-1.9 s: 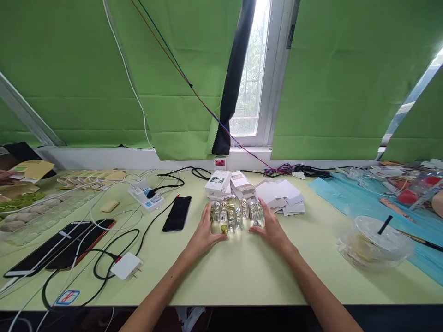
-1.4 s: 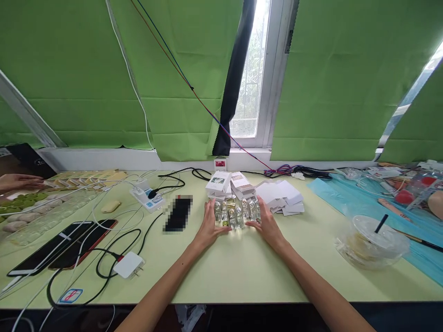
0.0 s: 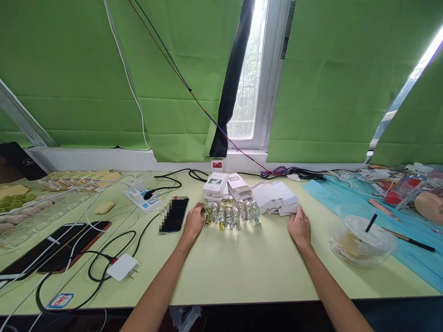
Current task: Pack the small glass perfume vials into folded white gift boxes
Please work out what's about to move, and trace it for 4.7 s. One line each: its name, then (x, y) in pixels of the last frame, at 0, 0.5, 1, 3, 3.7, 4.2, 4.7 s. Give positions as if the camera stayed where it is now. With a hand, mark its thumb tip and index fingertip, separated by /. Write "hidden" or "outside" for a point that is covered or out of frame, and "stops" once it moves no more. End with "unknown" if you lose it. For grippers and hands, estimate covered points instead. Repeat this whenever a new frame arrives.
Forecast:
white gift box with flower picture: (215, 183) (215, 183) (215, 183) hidden (220, 178) (233, 168) (240, 194)
right hand: (294, 216)/(298, 205) (294, 215)/(298, 205) (294, 216)/(298, 205) (225, 234)/(222, 237) (224, 225)/(220, 228) (225, 224)/(221, 224) (260, 202)/(258, 200)

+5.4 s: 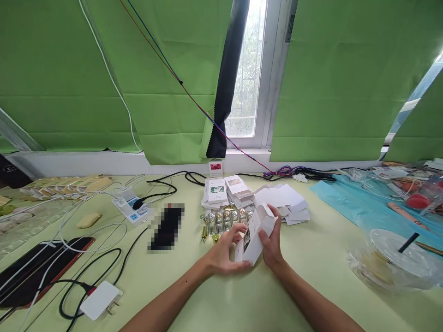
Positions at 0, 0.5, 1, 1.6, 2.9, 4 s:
white gift box with flower picture: (256, 234) (254, 233) (254, 232) (251, 227) (256, 226) (236, 263)
left hand: (249, 268)/(247, 233) (245, 263)/(246, 231) (245, 260)/(246, 228) (240, 241)/(250, 230) (248, 245)/(241, 216) (236, 244)/(240, 215)

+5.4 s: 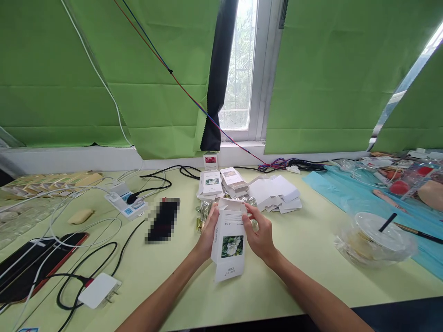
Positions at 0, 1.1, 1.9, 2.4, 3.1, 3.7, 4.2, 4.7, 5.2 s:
white gift box with flower picture: (230, 241) (242, 236) (239, 238) (237, 240) (238, 242) (239, 242) (240, 246) stops
left hand: (218, 207)/(227, 205) (232, 214)/(233, 214) (230, 212)/(233, 219) (222, 207)/(225, 212) (226, 208)/(226, 220) (228, 208)/(230, 213) (230, 211)/(232, 218) (232, 214)/(235, 220) (233, 214)/(237, 219)
right hand: (245, 215)/(241, 205) (251, 213)/(246, 207) (247, 217)/(243, 213) (245, 218)/(241, 216) (244, 218)/(238, 215) (245, 217)/(248, 208) (246, 214)/(243, 208) (244, 216)/(241, 218) (244, 214)/(242, 219)

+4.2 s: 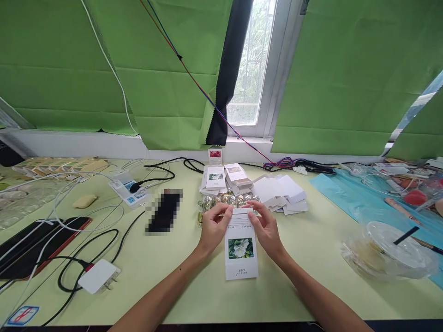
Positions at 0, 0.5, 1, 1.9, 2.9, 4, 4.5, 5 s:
left hand: (233, 208)/(234, 215) (235, 211)/(238, 217) (236, 212)/(240, 217) (232, 208)/(236, 211) (239, 213)/(238, 206) (234, 208)/(237, 209) stops
right hand: (250, 213)/(246, 206) (247, 214)/(244, 216) (248, 213)/(245, 217) (243, 219)/(243, 211) (245, 217)/(245, 202) (248, 215)/(244, 208) stops

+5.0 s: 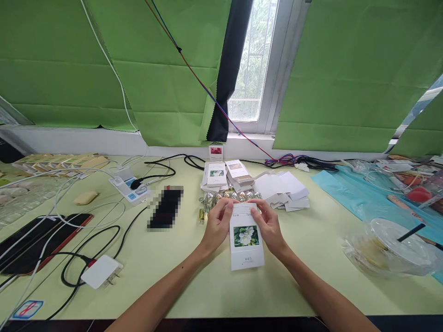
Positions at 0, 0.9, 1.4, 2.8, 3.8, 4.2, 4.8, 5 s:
white gift box with flower picture: (246, 235) (262, 221) (238, 217) (248, 219) (247, 224) (249, 225) (253, 224) (253, 225)
left hand: (233, 203)/(239, 207) (249, 236)/(253, 216) (224, 205)/(226, 207) (243, 220)/(244, 209) (236, 215)/(241, 210) (233, 216)/(240, 208) (253, 230)/(249, 211) (253, 229)/(250, 213)
right hand: (251, 208)/(249, 205) (275, 196)/(264, 200) (267, 203)/(253, 213) (256, 213)/(254, 204) (262, 209)/(251, 212) (264, 209)/(253, 212) (268, 206)/(257, 208) (284, 197)/(269, 197)

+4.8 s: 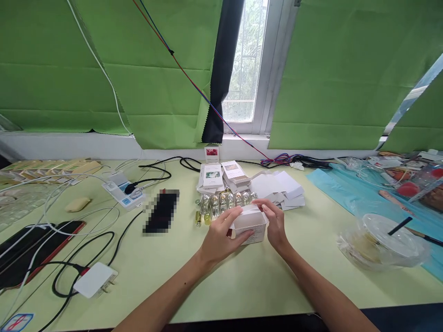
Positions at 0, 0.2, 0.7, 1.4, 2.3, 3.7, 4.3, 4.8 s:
white gift box with flower picture: (249, 225) (249, 226) (248, 225) (246, 224) (236, 211) stops
plain white cardboard insert: (264, 184) (264, 184) (265, 186) (264, 186) (267, 187) (264, 158) (246, 159) (244, 168)
left hand: (250, 230)/(245, 212) (250, 230)/(246, 214) (247, 227)/(244, 212) (244, 225)/(241, 211) (238, 216)/(232, 203) (229, 198)/(229, 191) (240, 178)/(242, 147) (238, 186)/(239, 161)
right hand: (264, 206)/(253, 208) (279, 196)/(265, 197) (273, 191)/(278, 190) (270, 191)/(274, 189) (277, 188)/(279, 185) (289, 151)/(292, 149) (266, 143)/(266, 142) (260, 151)/(259, 150)

